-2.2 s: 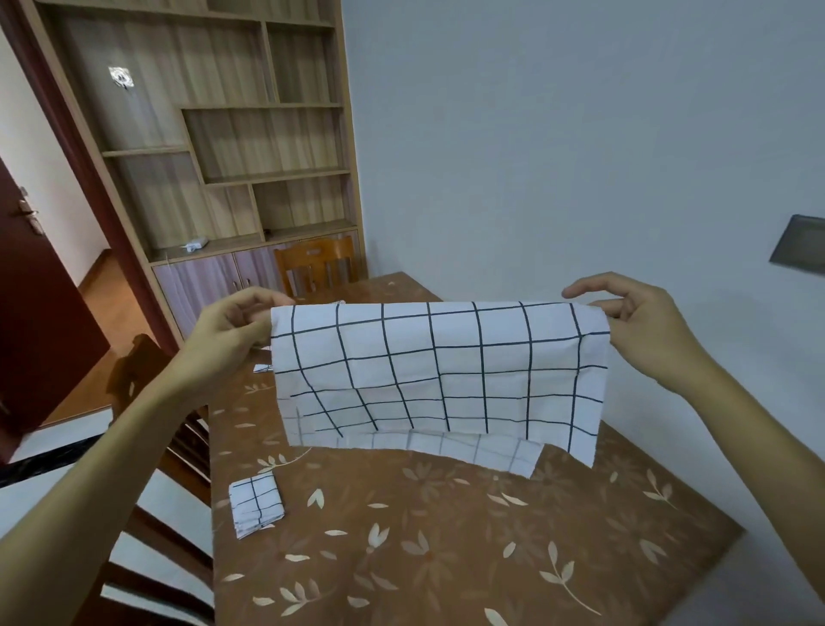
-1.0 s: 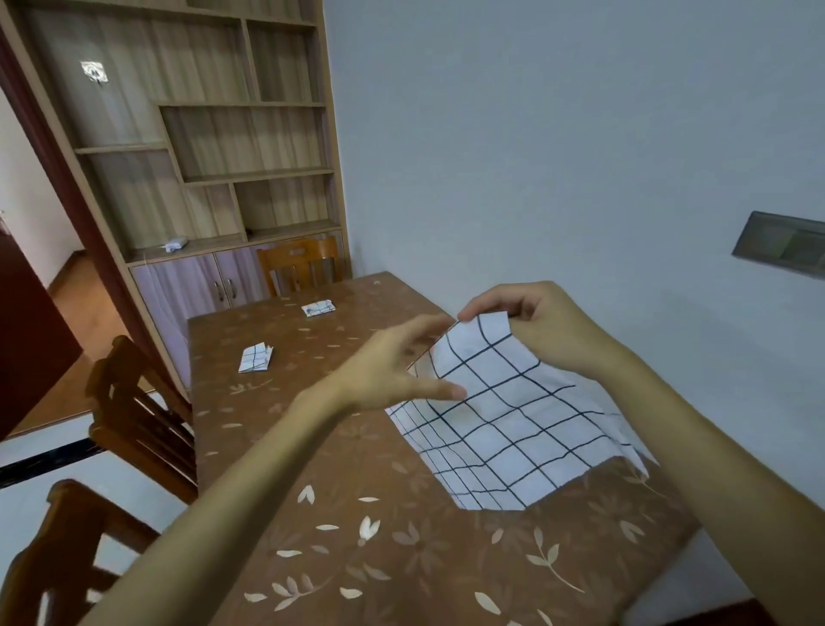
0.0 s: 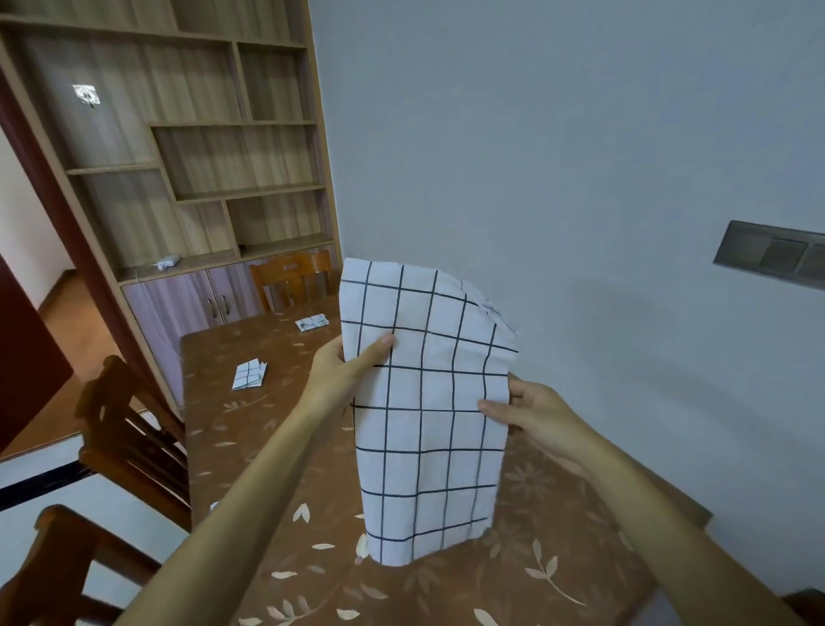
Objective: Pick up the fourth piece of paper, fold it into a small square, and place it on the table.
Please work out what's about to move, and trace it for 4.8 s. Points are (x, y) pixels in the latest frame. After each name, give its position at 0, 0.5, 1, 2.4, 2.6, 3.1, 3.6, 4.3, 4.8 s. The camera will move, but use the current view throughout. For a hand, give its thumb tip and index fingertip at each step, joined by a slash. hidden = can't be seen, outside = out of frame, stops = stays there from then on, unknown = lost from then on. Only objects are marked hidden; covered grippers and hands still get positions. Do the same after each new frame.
white grid-patterned cloth: (425, 407) (459, 457) (436, 429) (414, 421) (426, 416) (428, 418) (425, 438) (432, 415) (422, 397)
left hand: (388, 337)/(388, 335) (382, 420)/(366, 366) (365, 422)/(367, 412) (379, 395)/(377, 383) (368, 408)/(362, 386) (384, 421)/(374, 372) (378, 410)/(375, 407) (411, 408)/(405, 405) (407, 399)/(418, 386)
right hand: (479, 406)/(474, 394) (506, 386)/(516, 370) (502, 416)/(500, 407) (451, 424)/(443, 387) (459, 415)/(454, 382) (453, 415)/(447, 382) (465, 421)/(455, 408) (462, 381)/(468, 356) (434, 385)/(426, 382)

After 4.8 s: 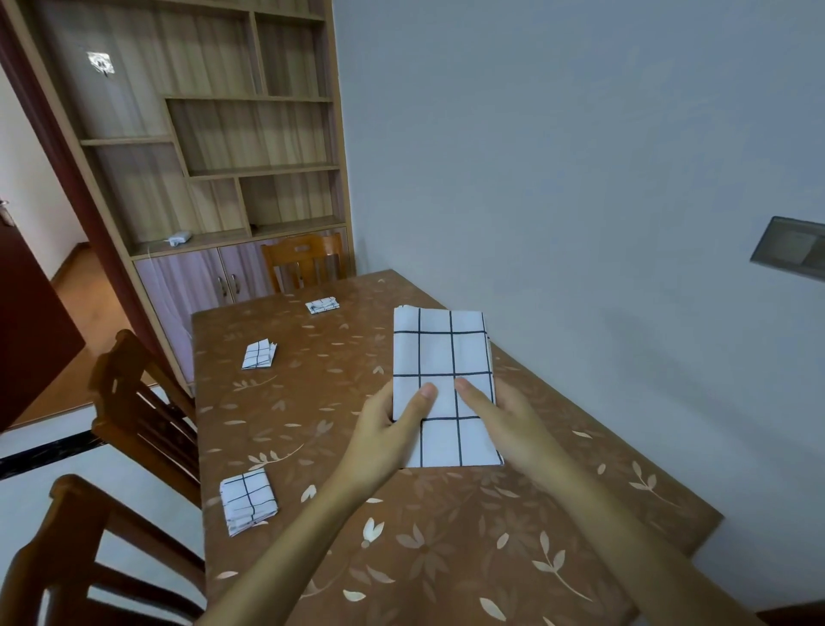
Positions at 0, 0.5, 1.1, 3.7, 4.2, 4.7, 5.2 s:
white grid-patterned cloth: (443, 386) (437, 395) (450, 427) (544, 597) (542, 596) (553, 585) (551, 592)
left hand: (428, 387)/(439, 375) (405, 392)/(423, 392) (389, 401)/(414, 413) outside/(520, 604) outside/(502, 611) (438, 612)/(430, 585) outside/(522, 625)
right hand: (458, 375)/(448, 371) (466, 389)/(454, 374) (498, 395)/(481, 413) (544, 614)/(552, 572) (558, 594)/(563, 570) (497, 584)/(494, 561) outside

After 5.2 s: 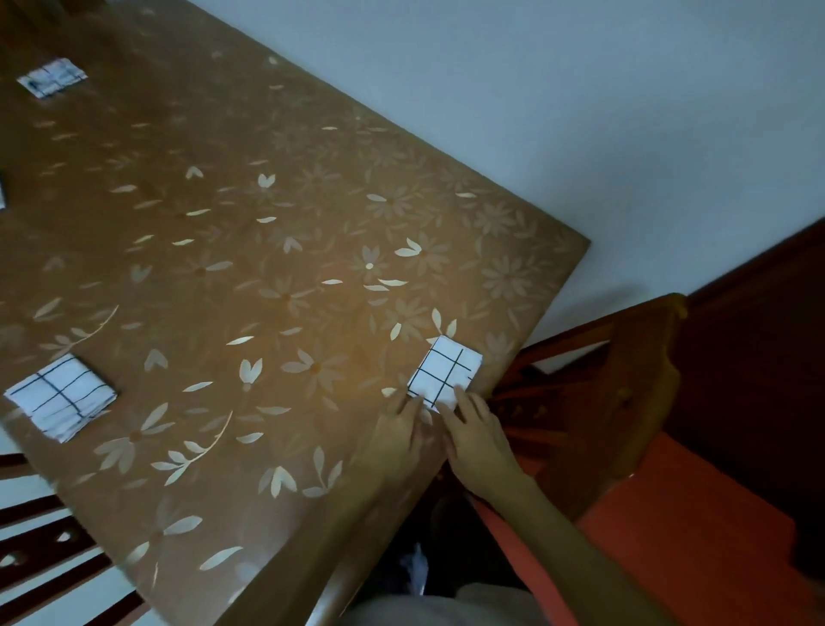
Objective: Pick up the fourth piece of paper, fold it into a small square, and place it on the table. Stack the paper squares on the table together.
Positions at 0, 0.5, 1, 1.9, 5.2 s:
white grid-patterned cloth: (445, 373) (463, 369) (473, 362) (467, 370) (467, 370)
white grid-patterned cloth: (61, 396) (61, 396) (61, 396) (61, 396) (130, 430)
left hand: (422, 419)/(422, 401) (441, 421)/(444, 406) (450, 417)/(462, 391) (307, 512)/(297, 476) unknown
right hand: (448, 439)/(442, 406) (452, 437)/(455, 389) (464, 420)/(468, 381) (405, 452)/(383, 408) (123, 468)/(113, 410)

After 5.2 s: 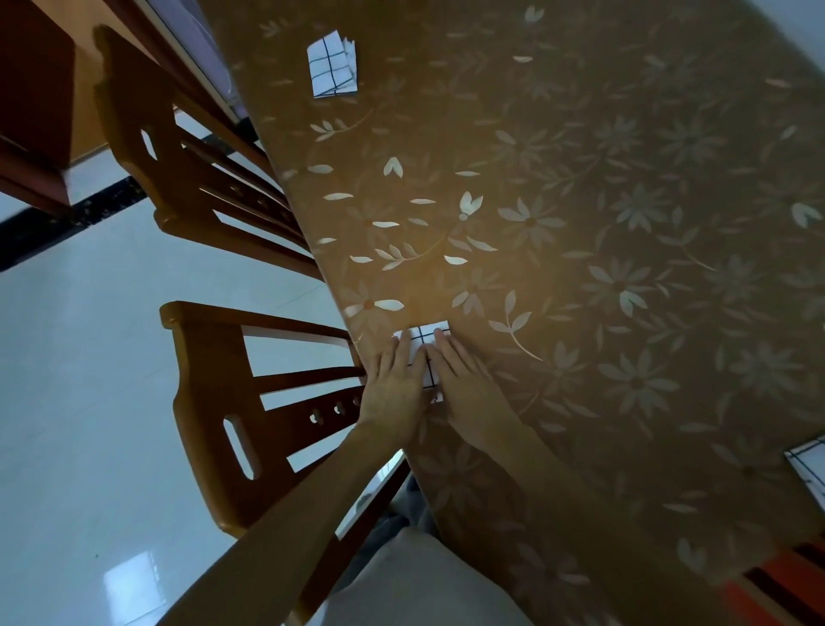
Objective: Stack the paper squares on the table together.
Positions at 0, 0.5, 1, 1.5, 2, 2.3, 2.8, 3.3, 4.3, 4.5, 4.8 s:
white grid-patterned cloth: (424, 358) (421, 365) (417, 373) (429, 370) stops
white grid-patterned cloth: (333, 65) (333, 65) (333, 65) (333, 65) (333, 65) (333, 65) (333, 65) (333, 65) (330, 61) (336, 72) (316, 86)

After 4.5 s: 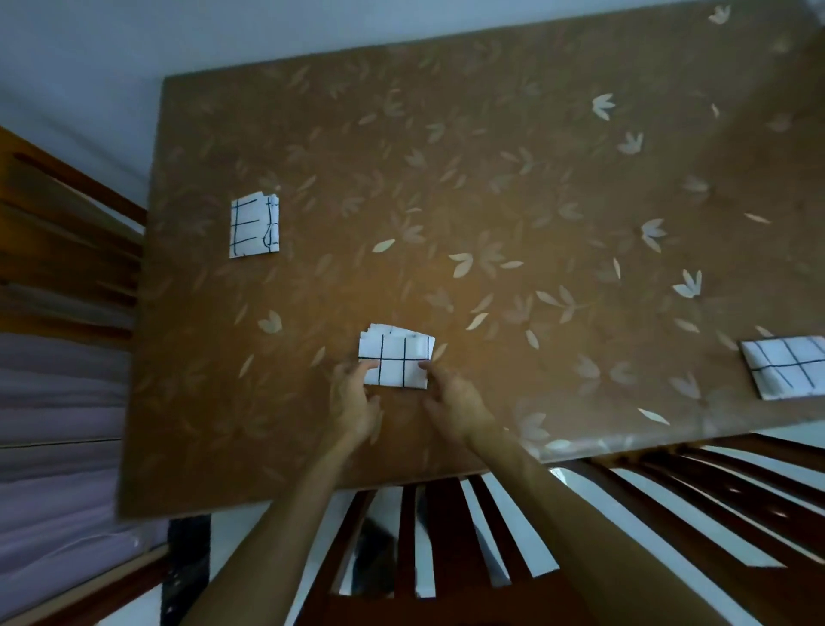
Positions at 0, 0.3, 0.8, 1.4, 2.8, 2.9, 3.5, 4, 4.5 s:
white grid-patterned cloth: (396, 356) (402, 384) (410, 395) (411, 405) (408, 406) (409, 405) (430, 397) stops
left hand: (368, 401)/(376, 364) (369, 409)/(378, 377) (378, 383)/(359, 399) (384, 389)/(361, 404) (373, 439)/(367, 400) (368, 430)/(367, 392) (164, 499)/(175, 494) outside/(16, 522) (73, 398)/(93, 387)
right hand: (432, 398)/(424, 365) (437, 422)/(429, 390) (432, 376)/(445, 390) (436, 392)/(446, 397) (441, 432)/(436, 380) (439, 420)/(434, 376) (272, 478)/(282, 460) (125, 483)/(151, 473) (157, 364)/(176, 355)

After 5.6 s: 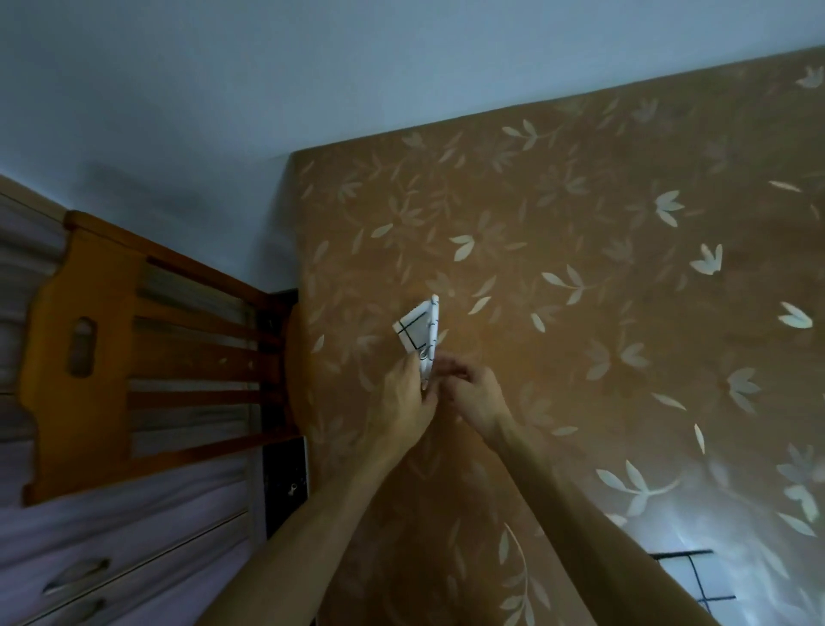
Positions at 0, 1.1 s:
white grid-patterned cloth: (419, 336) (347, 352)
left hand: (436, 374)/(427, 352) (335, 389)/(324, 366)
right hand: (446, 386)/(422, 365) (361, 398)/(350, 372)

